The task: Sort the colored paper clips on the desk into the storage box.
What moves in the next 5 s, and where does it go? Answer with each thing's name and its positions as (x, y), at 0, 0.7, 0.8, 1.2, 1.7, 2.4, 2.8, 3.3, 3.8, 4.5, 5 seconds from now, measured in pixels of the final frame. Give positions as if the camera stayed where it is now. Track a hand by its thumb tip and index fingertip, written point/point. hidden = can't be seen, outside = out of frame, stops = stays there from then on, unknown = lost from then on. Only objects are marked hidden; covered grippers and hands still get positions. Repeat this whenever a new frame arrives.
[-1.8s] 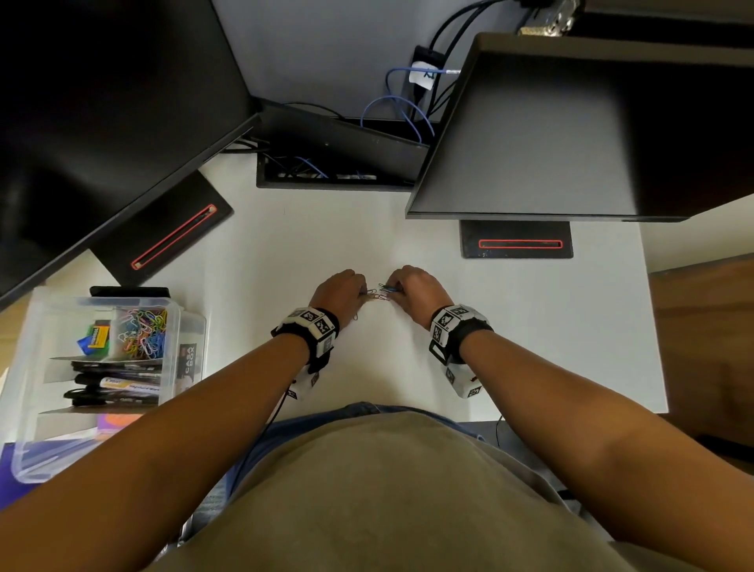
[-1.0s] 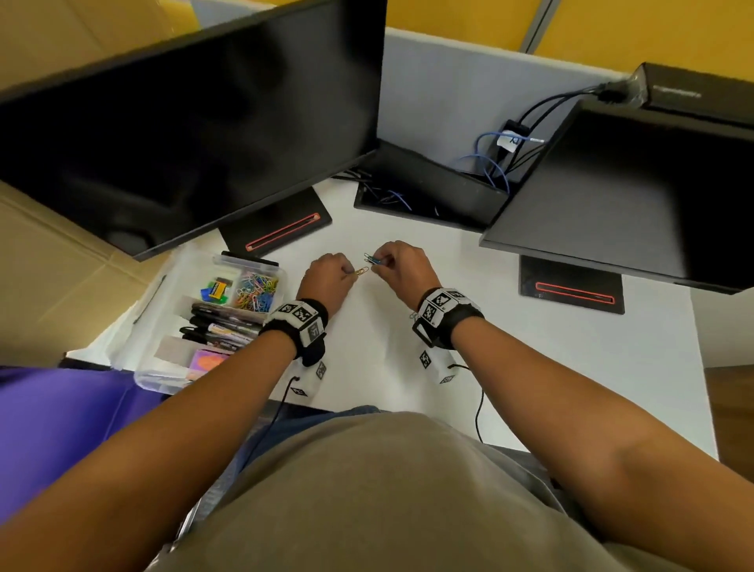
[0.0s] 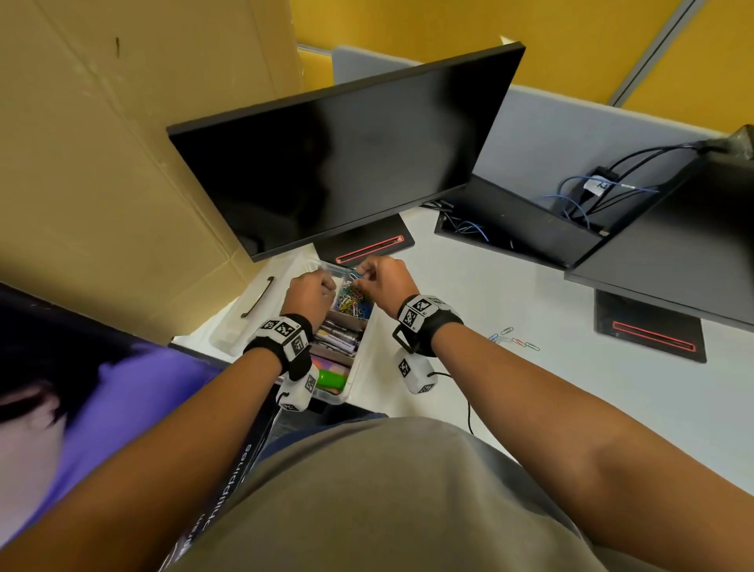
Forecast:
bunch of yellow and pale paper clips: (331, 281) (341, 287) (353, 298) hidden hidden hidden hidden hidden hidden hidden hidden
small bunch of blue and white paper clips: (497, 336) (497, 336) (497, 336) (497, 336) (497, 336) (497, 336) (508, 332) (501, 336) (508, 334) (518, 331) (517, 334)
small bunch of red and dark paper clips: (523, 343) (523, 343) (523, 343) (523, 343) (523, 343) (523, 343) (516, 331) (514, 326) (504, 332) (530, 341) (540, 337)
left hand: (327, 290)/(335, 291) (334, 289)/(341, 294) (341, 287)/(347, 291) (398, 279)/(399, 282) (457, 319)/(458, 314) (488, 350)/(486, 329) (494, 342)/(491, 334) (487, 339)/(486, 335) (482, 339)/(479, 338) (506, 336)/(505, 330) (502, 336)/(501, 328)
right hand: (355, 281)/(359, 277) (360, 264)/(368, 284) (368, 262)/(374, 278) (417, 276)/(420, 283) (511, 323)/(508, 323) (537, 346)/(533, 345) (518, 340)/(520, 340) (505, 344)/(508, 321) (509, 337)/(507, 332) (526, 344)/(525, 342) (541, 341)/(536, 338)

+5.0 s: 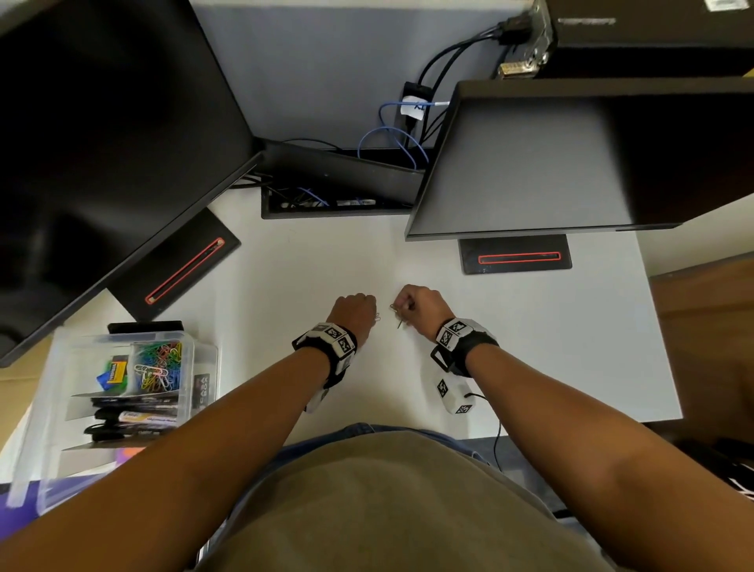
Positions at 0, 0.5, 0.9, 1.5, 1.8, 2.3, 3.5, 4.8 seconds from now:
clear plastic storage box: (127, 409) (127, 409) (127, 409) (127, 409) (127, 409) (127, 409) (127, 409) (150, 415)
clear lid with black handle: (36, 412) (36, 412) (36, 412) (36, 412) (36, 412) (36, 412) (36, 412) (92, 378)
small bunch of blue and white paper clips: (377, 316) (332, 308) (220, 322) (130, 379) hidden hidden hidden hidden
small bunch of red and dark paper clips: (398, 315) (356, 306) (269, 314) (153, 356) (137, 366) hidden hidden hidden
left hand: (369, 317)/(367, 307) (332, 304)/(327, 304) (233, 306)/(228, 310) (158, 353)/(152, 355) (164, 364)/(151, 369) (115, 359)/(128, 367) (101, 350)/(110, 353) (75, 395)/(69, 372)
right hand: (406, 312)/(399, 311) (368, 302)/(360, 302) (286, 300)/(276, 304) (171, 334)/(165, 335) (166, 345)/(157, 348) (158, 349)/(147, 354) (154, 323)/(145, 311) (195, 332)/(185, 319)

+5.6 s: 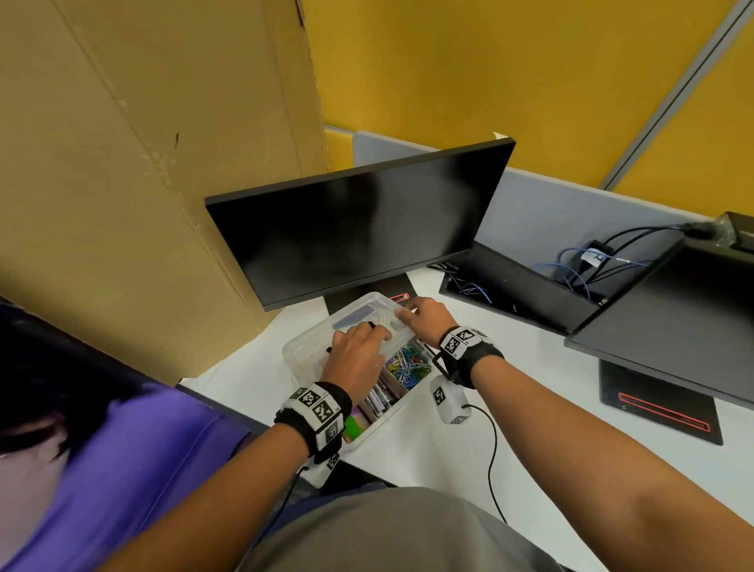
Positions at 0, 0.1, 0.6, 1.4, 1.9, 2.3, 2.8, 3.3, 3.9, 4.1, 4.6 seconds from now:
clear plastic storage box: (371, 382) (371, 382) (371, 379) (378, 368) (403, 364) (407, 361) stops
clear lid with black handle: (346, 337) (347, 342) (365, 367) (376, 356) (403, 355) (409, 353) stops
left hand: (383, 346)/(390, 328) (389, 351)/(394, 335) (325, 357)/(302, 351) (330, 334)/(325, 325) (363, 315)/(341, 327) (369, 320)/(352, 323) (382, 328)/(358, 323) (385, 332)/(362, 304) (390, 335)/(364, 307) (391, 334)/(363, 305) (403, 334)/(394, 299)
right hand: (397, 307)/(404, 312) (402, 315)/(405, 316) (419, 330)/(420, 333) (425, 342)/(437, 359) (448, 350)/(460, 380) (456, 354)/(472, 367) (456, 353)/(475, 359) (456, 353)/(479, 360) (458, 351)/(472, 356) (464, 348)/(471, 350) (438, 341)/(453, 319)

